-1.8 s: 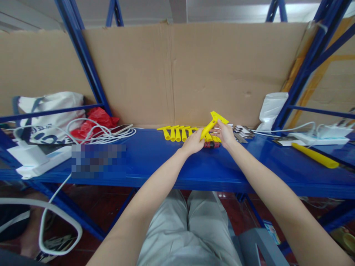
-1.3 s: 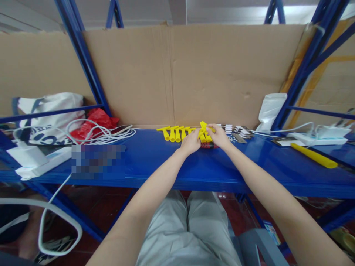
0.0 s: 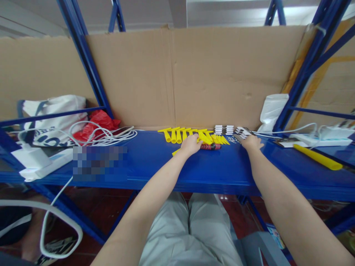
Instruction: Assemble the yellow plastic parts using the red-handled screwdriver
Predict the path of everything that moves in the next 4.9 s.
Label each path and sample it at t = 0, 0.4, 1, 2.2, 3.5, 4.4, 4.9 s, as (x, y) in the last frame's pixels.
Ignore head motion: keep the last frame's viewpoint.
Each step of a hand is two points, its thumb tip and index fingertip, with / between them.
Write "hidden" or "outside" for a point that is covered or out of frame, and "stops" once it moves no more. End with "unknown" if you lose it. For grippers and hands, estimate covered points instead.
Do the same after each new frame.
metal scraper blade: hidden hidden (212, 127) (205, 135) (207, 133) (212, 136) (215, 138)
left hand: (201, 141)/(199, 139) (201, 141)/(199, 139) (201, 141)/(199, 139) (199, 138)/(202, 132) (201, 139)/(204, 134) (205, 141)/(210, 135) (208, 142)/(213, 136)

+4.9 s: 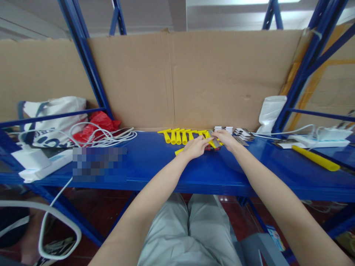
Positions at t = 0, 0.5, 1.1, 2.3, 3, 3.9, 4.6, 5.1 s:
yellow plastic clamp plate: hidden hidden hidden (227, 132) (218, 132) (213, 135) (217, 132) (216, 132)
right hand: (211, 134)/(212, 136) (215, 132)/(212, 136) (224, 142)/(226, 143) (230, 130)/(230, 130) (210, 131)/(216, 135) (205, 139)/(211, 140) (212, 135)/(214, 137) (212, 134)/(212, 136)

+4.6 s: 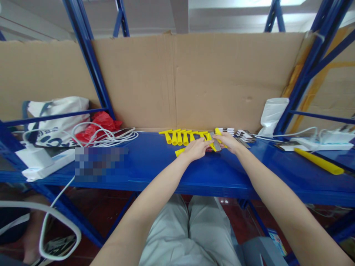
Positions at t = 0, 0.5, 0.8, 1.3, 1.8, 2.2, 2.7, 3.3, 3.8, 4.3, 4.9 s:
yellow plastic clamp plate: (218, 134) (217, 133) (221, 136) (224, 134) (218, 135) (221, 134) (219, 132) (214, 134) (212, 135) (214, 138) (211, 139)
left hand: (207, 145)/(213, 140) (207, 145)/(213, 139) (204, 143)/(208, 137) (204, 143)/(207, 136) (204, 143)/(207, 137) (204, 143)/(207, 137) (204, 143)/(207, 138) (204, 143)/(208, 138) (204, 144)/(209, 139) (205, 144)/(209, 141) (207, 143)/(208, 144)
right hand: (213, 136)/(215, 138) (213, 135)/(214, 138) (219, 133)/(219, 133) (223, 130)/(223, 130) (215, 133)/(216, 135) (218, 131)/(220, 134) (220, 129)/(219, 131) (214, 132)/(214, 134) (213, 133)/(214, 136) (211, 134)/(214, 138) (207, 137)/(210, 134)

